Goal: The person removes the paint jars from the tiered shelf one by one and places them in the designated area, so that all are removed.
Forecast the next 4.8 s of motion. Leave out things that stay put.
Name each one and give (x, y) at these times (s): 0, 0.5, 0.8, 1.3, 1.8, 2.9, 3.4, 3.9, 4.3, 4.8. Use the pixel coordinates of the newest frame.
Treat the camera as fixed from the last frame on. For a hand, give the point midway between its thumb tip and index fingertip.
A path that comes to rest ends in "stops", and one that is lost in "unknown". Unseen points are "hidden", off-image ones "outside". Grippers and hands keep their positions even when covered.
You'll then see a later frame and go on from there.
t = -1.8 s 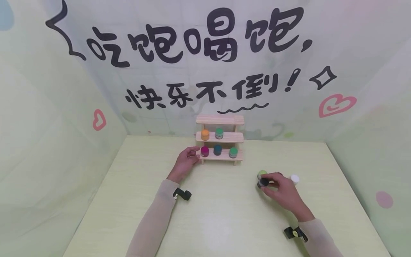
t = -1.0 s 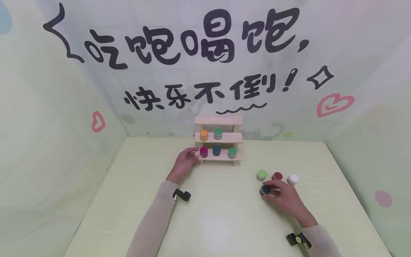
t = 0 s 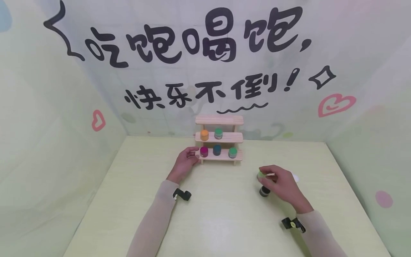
green paint jar: (218, 133) (218, 133) (218, 133) (218, 133) (218, 133) (217, 133) (218, 134) (222, 138) (224, 141) (228, 146)
right hand: (261, 176) (256, 169) (251, 165) (241, 154) (232, 142) (217, 132) (217, 134) (221, 137) (223, 140) (227, 144)

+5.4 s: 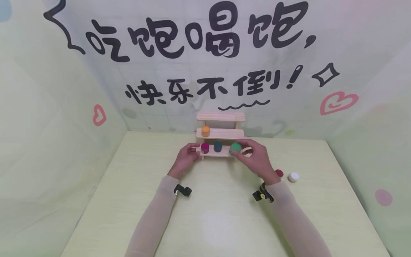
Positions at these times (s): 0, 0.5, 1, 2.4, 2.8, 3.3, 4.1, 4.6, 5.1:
green paint jar: (236, 148) (242, 155) (250, 164) (275, 180) (282, 185) (284, 189) stops
right hand: (235, 147) (242, 155) (249, 163) (275, 181) (282, 186) (285, 190) (290, 181) (283, 172) (276, 168)

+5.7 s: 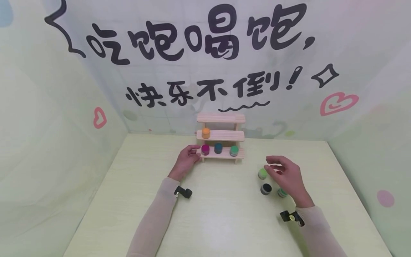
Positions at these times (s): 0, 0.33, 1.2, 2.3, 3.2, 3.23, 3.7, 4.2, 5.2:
orange paint jar: (205, 133) (205, 133) (205, 133) (205, 133) (205, 133) (205, 133) (206, 132) (206, 133) (217, 144)
right hand: (268, 164) (262, 162) (247, 153) (226, 138) (209, 133) (208, 133) (205, 132) (204, 132) (216, 144)

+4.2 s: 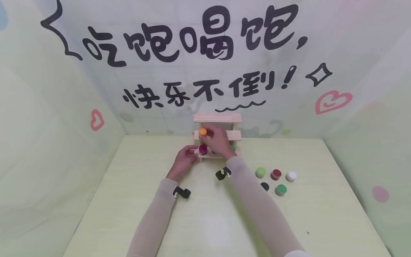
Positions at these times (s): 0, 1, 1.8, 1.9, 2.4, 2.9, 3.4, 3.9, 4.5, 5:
orange paint jar: (203, 133) (214, 144) (230, 153) (232, 154) (240, 161) (254, 165) (270, 168) (283, 175) (296, 186) (300, 191)
right hand: (201, 132) (213, 144) (229, 153) (231, 154) (240, 161) (253, 165) (270, 169) (283, 176) (296, 186) (301, 192)

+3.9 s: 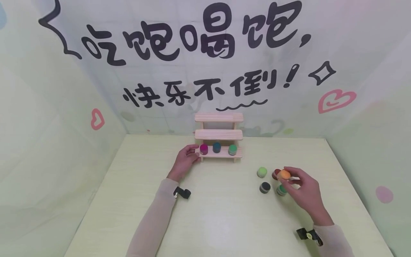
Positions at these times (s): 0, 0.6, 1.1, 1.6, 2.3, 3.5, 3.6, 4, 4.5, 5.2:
orange paint jar: (284, 176) (298, 186) (302, 192) stops
right hand: (284, 176) (298, 186) (303, 193) (301, 193) (301, 178) (263, 157) (260, 155) (248, 150) (236, 148) (232, 149)

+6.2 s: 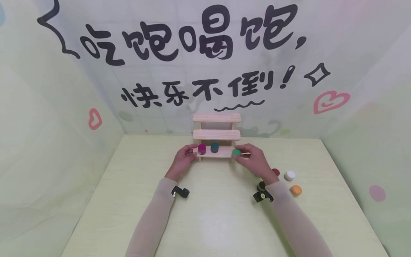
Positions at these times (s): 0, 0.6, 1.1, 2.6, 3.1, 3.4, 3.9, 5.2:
green paint jar: (236, 153) (241, 162) (247, 172) (264, 198) (266, 202) stops
right hand: (236, 153) (241, 161) (247, 171) (263, 199) (268, 203) (268, 202) (269, 195) (247, 173)

